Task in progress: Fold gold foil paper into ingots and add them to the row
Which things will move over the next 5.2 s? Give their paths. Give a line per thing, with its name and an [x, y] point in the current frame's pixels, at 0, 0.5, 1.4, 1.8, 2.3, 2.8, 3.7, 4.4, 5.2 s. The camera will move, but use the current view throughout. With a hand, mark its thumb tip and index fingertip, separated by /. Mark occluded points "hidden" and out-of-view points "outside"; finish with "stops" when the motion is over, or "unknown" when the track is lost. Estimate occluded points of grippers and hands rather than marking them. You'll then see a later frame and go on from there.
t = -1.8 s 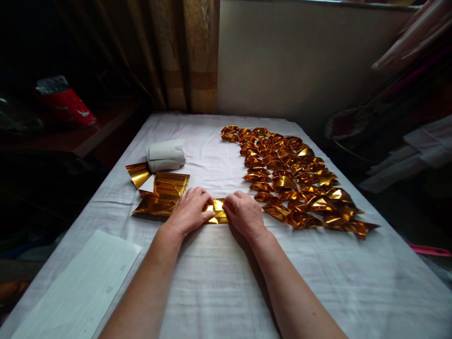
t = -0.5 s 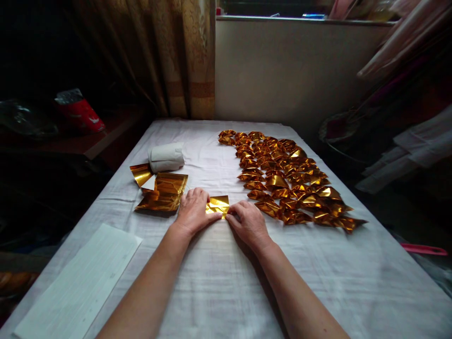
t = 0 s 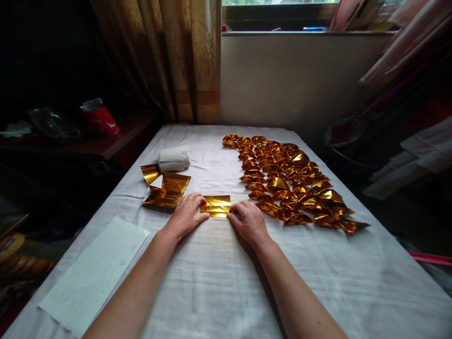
gold foil sheet with white backing: [215, 206] [215, 206] [217, 204] [219, 202] [226, 201] [220, 206] stops
left hand: [207, 214]/[205, 206] [198, 214]/[203, 205] [217, 213]/[215, 211] [220, 216]/[223, 211] [218, 220]/[221, 203] [213, 217]/[213, 208] [206, 214]/[205, 218] [206, 215]/[203, 218] [212, 215]/[209, 216]
right hand: [230, 213]/[231, 215] [232, 214]/[231, 214] [232, 209]/[231, 216] [226, 208]/[224, 208] [234, 207]/[229, 207] [229, 209]/[226, 209] [229, 210]/[232, 213] [229, 213]/[235, 218] [222, 213]/[228, 217]

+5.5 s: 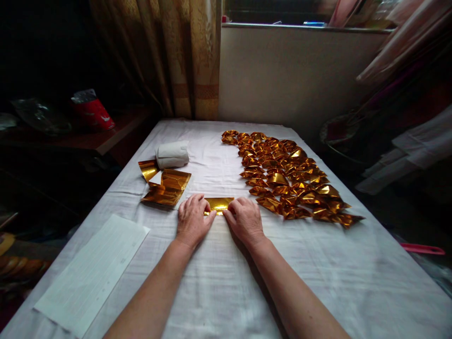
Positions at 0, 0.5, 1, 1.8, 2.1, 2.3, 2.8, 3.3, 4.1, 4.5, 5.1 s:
gold foil sheet with white backing: [219, 205] [219, 206] [219, 205] [219, 204] [217, 200] [215, 198] [214, 220] [212, 221] [210, 223] [212, 205] [215, 206]
left hand: [213, 212]/[209, 212] [202, 212]/[205, 212] [205, 212]/[204, 212] [205, 212]/[203, 207] [206, 208]/[203, 209] [202, 200]/[201, 201] [207, 202]/[205, 199] [205, 206]/[206, 193] [205, 206]/[205, 193] [211, 212]/[211, 214] [211, 225]/[217, 223]
right hand: [224, 209]/[230, 212] [235, 209]/[235, 205] [232, 210]/[233, 203] [235, 207]/[233, 198] [235, 207]/[232, 201] [234, 205]/[232, 207] [236, 200]/[230, 195] [228, 215]/[220, 197] [225, 213]/[219, 215] [225, 218]/[220, 217] [223, 224]/[220, 219]

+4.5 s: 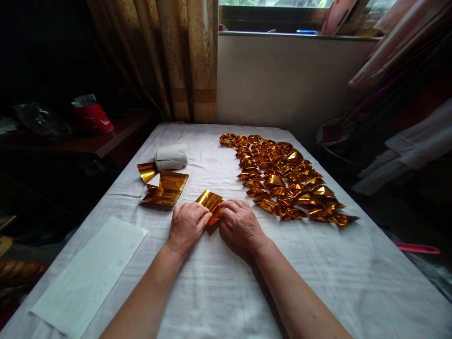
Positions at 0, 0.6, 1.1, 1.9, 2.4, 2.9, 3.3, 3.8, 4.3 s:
gold foil sheet with white backing: [210, 206] [213, 208] [212, 209] [213, 207] [213, 208] [213, 208] [213, 207] [214, 208] [218, 213]
left hand: [209, 213]/[209, 216] [209, 226]/[215, 225] [201, 223]/[203, 222] [209, 216]/[202, 203] [206, 216]/[202, 204] [199, 218]/[197, 211] [200, 218]/[198, 218] [200, 205]/[199, 204] [211, 216]/[215, 210]
right hand: [222, 219]/[218, 218] [221, 225]/[217, 221] [225, 218]/[224, 220] [225, 213]/[225, 207] [223, 214]/[225, 204] [227, 214]/[227, 207] [228, 216]/[225, 214] [231, 206]/[226, 209] [230, 207]/[229, 195]

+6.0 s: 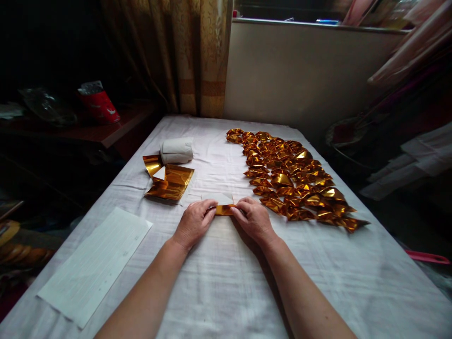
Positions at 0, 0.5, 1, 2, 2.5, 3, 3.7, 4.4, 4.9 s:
left hand: [214, 210]/[218, 206] [210, 209]/[220, 206] [212, 211]/[217, 210] [202, 214]/[209, 207] [206, 217]/[210, 207] [208, 210]/[207, 212] [209, 213]/[208, 212] [208, 209]/[206, 211] [207, 209]/[206, 211]
right hand: [233, 208]/[233, 212] [230, 205]/[235, 209] [225, 206]/[232, 203] [240, 206]/[236, 206] [218, 219]/[215, 214] [218, 218]/[215, 213] [215, 215]/[217, 217] [216, 213]/[214, 215] [216, 217]/[214, 215]

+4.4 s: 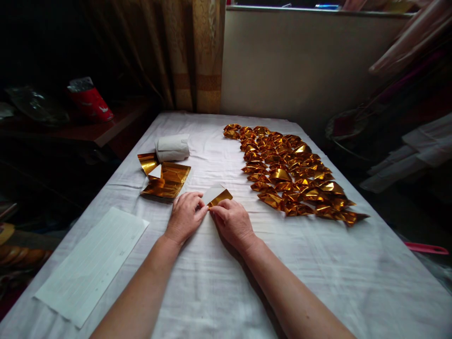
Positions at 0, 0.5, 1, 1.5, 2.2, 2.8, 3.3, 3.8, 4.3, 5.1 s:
left hand: [205, 207]/[203, 209] [204, 207]/[203, 208] [203, 207]/[205, 207] [212, 210]/[209, 208] [215, 213]/[218, 208] [214, 212]/[219, 212] [213, 216]/[220, 212] [214, 218]/[222, 217] [216, 218]/[222, 218] [206, 211]/[209, 201]
right hand: [213, 211]/[211, 213] [213, 215]/[211, 212] [219, 215]/[215, 212] [234, 207]/[228, 199] [229, 206]/[223, 202] [223, 211]/[222, 211] [222, 205]/[224, 206] [225, 203]/[226, 206] [224, 210]/[219, 210] [215, 212]/[219, 211]

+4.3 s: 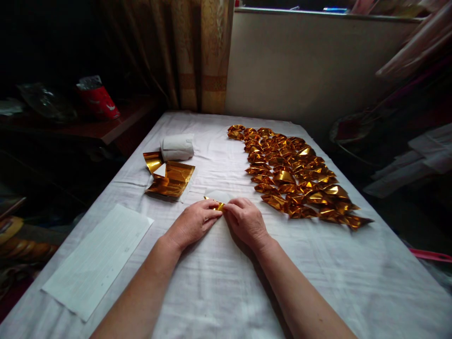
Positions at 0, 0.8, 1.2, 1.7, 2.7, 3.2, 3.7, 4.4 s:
left hand: [220, 218]/[226, 218] [209, 211]/[213, 201] [213, 211]/[214, 205] [215, 206]/[212, 209] [212, 204]/[210, 203] [210, 203]/[208, 205] [222, 211]/[226, 198] [213, 221]/[212, 205]
right hand: [228, 209]/[223, 210] [218, 212]/[223, 211] [222, 216]/[225, 210] [228, 205]/[228, 208] [232, 201]/[228, 199] [221, 215]/[224, 198] stops

